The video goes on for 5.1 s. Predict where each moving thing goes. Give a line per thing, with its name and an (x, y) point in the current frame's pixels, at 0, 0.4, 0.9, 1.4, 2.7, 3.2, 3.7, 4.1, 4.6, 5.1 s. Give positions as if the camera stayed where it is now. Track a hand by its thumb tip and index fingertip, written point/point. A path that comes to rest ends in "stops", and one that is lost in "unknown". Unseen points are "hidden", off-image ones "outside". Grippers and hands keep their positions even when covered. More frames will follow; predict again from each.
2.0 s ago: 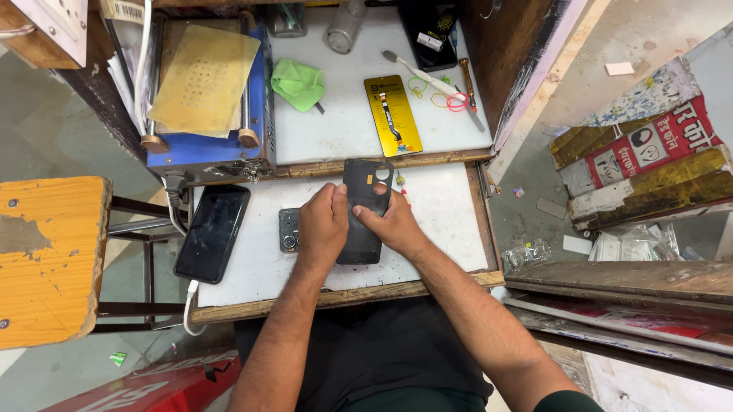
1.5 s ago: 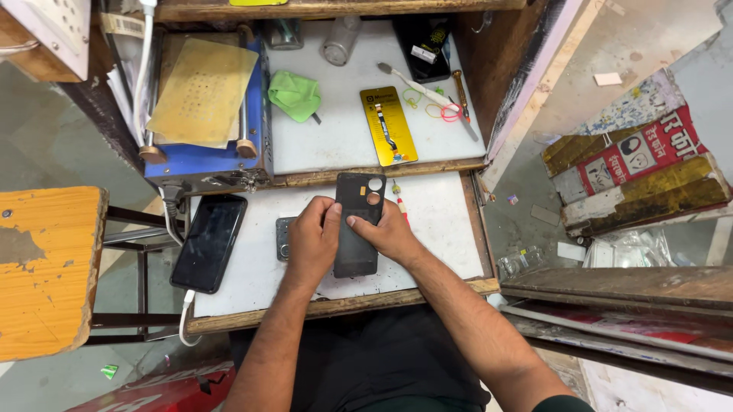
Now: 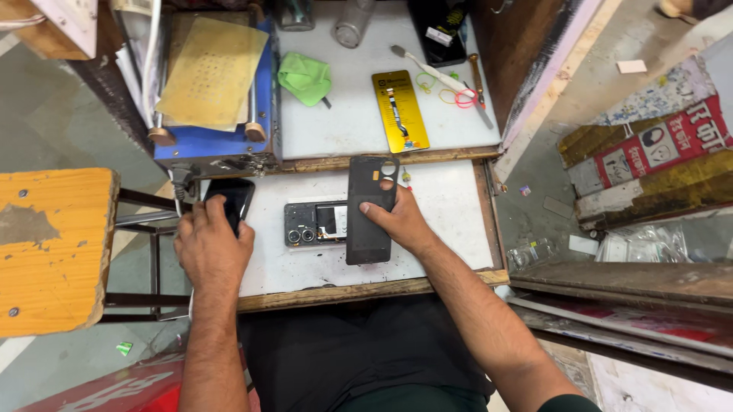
black and orange phone back cover: (371, 211) (363, 215) (366, 210) (363, 219) (362, 223) (359, 230) stops
left hand: (245, 225)/(218, 198) (341, 203)/(339, 197) (348, 194)/(345, 192) (344, 178)/(341, 205) (342, 192)/(345, 204) (337, 208)/(339, 209) (336, 210)/(339, 204) (331, 188)/(329, 211) (333, 202)/(334, 216) (334, 217)/(338, 203)
right hand: (364, 207)/(364, 196) (361, 200)/(356, 195) (364, 199)/(361, 194) (358, 206)/(352, 198) (359, 212)/(357, 206) (356, 219)/(349, 214) (357, 216)/(350, 209) (352, 224)/(347, 221) (351, 225)/(348, 225) (357, 224)/(351, 222)

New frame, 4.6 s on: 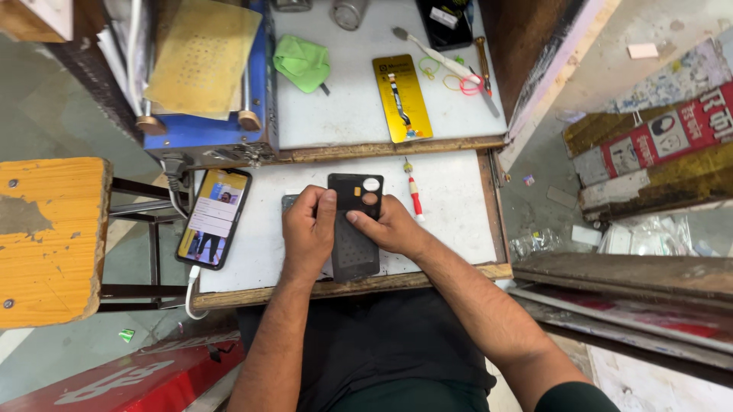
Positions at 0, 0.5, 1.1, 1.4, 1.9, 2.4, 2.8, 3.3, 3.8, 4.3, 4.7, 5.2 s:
black and orange phone back cover: (356, 227) (359, 225) (360, 239) (360, 239) (361, 246) (358, 256) (358, 258) (363, 260) (365, 262) (366, 267) (369, 270) (375, 270)
left hand: (332, 193)/(333, 207) (333, 209)/(337, 195) (340, 191)/(332, 211) (341, 217)/(340, 220) (335, 209)/(340, 213) (339, 197)/(330, 219) (333, 218)/(335, 217) (330, 188)/(332, 205) (332, 231)/(331, 223) (341, 206)/(333, 226) (337, 226)/(336, 229) (328, 262)/(323, 246)
right hand: (351, 217)/(347, 217) (357, 216)/(350, 213) (364, 204)/(359, 203) (361, 202)/(358, 204) (357, 214)/(353, 208) (352, 225)/(349, 222) (350, 227)/(348, 224) (353, 226)/(349, 224) (355, 233)/(356, 232) (353, 238)/(356, 238) (353, 243)/(354, 241) (357, 246)/(369, 242)

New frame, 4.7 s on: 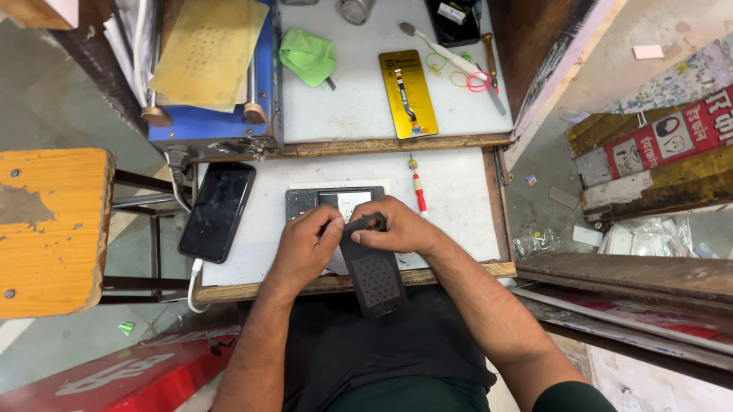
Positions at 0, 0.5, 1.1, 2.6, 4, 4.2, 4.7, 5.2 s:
black and orange phone back cover: (372, 265) (378, 266) (359, 205) (400, 203) (397, 206) (396, 200) (397, 204) (393, 208)
left hand: (341, 221)/(339, 224) (332, 257)/(326, 241) (287, 202)/(300, 207) (341, 214)/(341, 219) (332, 192)/(334, 205) (330, 190)/(340, 204) (334, 186)/(337, 206) (336, 189)/(336, 203)
right hand: (356, 239)/(357, 237) (360, 242)/(372, 238) (357, 244)/(345, 228) (360, 209)/(352, 224) (351, 205)/(340, 222) (357, 205)/(345, 220) (352, 203)/(340, 222) (353, 210)/(347, 220)

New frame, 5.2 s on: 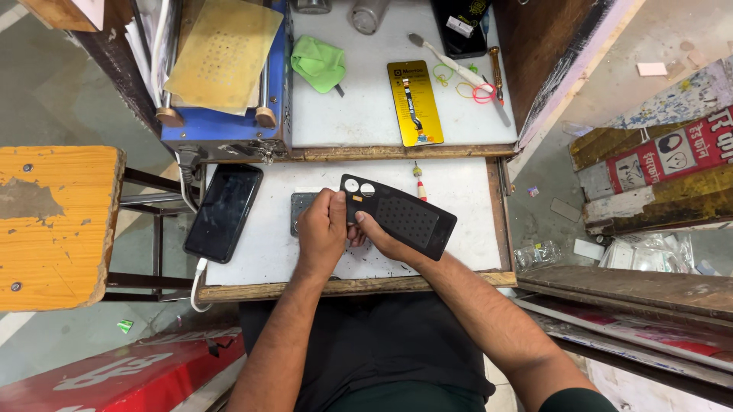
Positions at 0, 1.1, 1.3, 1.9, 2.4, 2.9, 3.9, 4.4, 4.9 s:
black and orange phone back cover: (397, 215) (402, 218) (404, 219) (401, 216) (396, 215) (395, 213) (398, 214) (401, 211) (377, 242)
left hand: (341, 194)/(341, 209) (344, 204)/(347, 209) (344, 185)/(346, 207) (343, 189)/(345, 209) (342, 188)/(344, 201) (346, 196)/(350, 191) (347, 194)/(351, 195) (341, 191)/(350, 196) (302, 210)/(321, 226)
right hand: (358, 216)/(352, 226) (361, 218)/(355, 228) (360, 222)/(353, 230) (362, 217)/(356, 230) (358, 218)/(353, 227) (358, 218)/(353, 232) (358, 215)/(350, 228) (359, 212)/(348, 225) (339, 247)/(334, 260)

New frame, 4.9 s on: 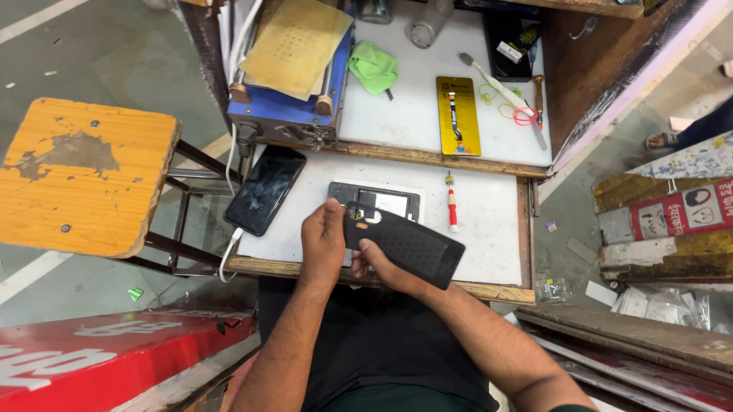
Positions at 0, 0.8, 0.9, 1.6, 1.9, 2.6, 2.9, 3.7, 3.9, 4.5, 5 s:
black and orange phone back cover: (402, 244) (417, 252) (417, 253) (421, 257) (413, 266) (422, 266) (422, 270) (426, 267) (420, 273) (416, 273) (288, 216)
left hand: (338, 201)/(351, 220) (364, 231)/(373, 230) (364, 234)/(372, 228) (365, 237)/(371, 239) (366, 218)/(367, 236) (363, 252)/(368, 246) (370, 229)/(367, 245) (360, 240)/(363, 237) (369, 243)/(372, 241) (361, 214)/(368, 226) (265, 242)/(253, 232)
right hand: (365, 243)/(357, 256) (379, 244)/(368, 261) (380, 246)/(371, 262) (382, 254)/(374, 268) (378, 267)/(373, 273) (381, 262)/(371, 279) (383, 270)/(377, 280) (387, 272)/(379, 282) (380, 276)/(376, 289) (377, 277)/(373, 293) (394, 257)/(399, 227)

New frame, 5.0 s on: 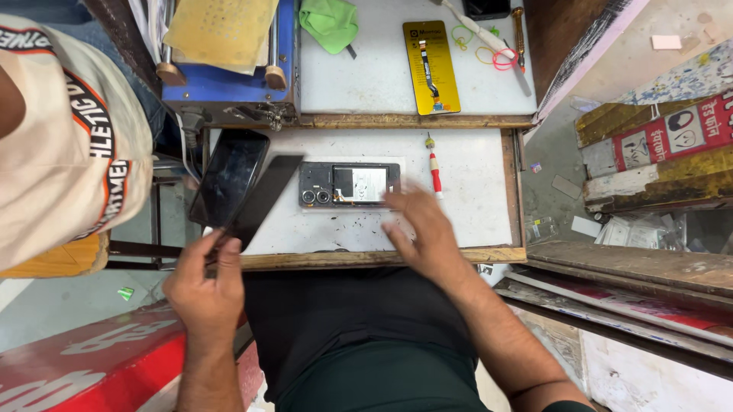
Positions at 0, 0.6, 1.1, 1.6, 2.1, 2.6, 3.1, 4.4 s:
black and orange phone back cover: (258, 206) (267, 200) (319, 222) (371, 243) (267, 219) (296, 211) (338, 253) (306, 238)
left hand: (237, 237)/(222, 229) (249, 232)/(243, 218) (306, 257)/(315, 238) (340, 270)/(347, 253) (246, 250)/(239, 227) (281, 239)/(278, 219) (296, 266)/(314, 255) (274, 246)/(269, 233)
right hand: (379, 232)/(379, 200) (356, 229)/(340, 200) (414, 190)/(406, 172) (423, 193)/(416, 172) (347, 214)/(353, 173) (360, 211)/(367, 172) (440, 173)/(435, 169) (398, 288)/(404, 270)

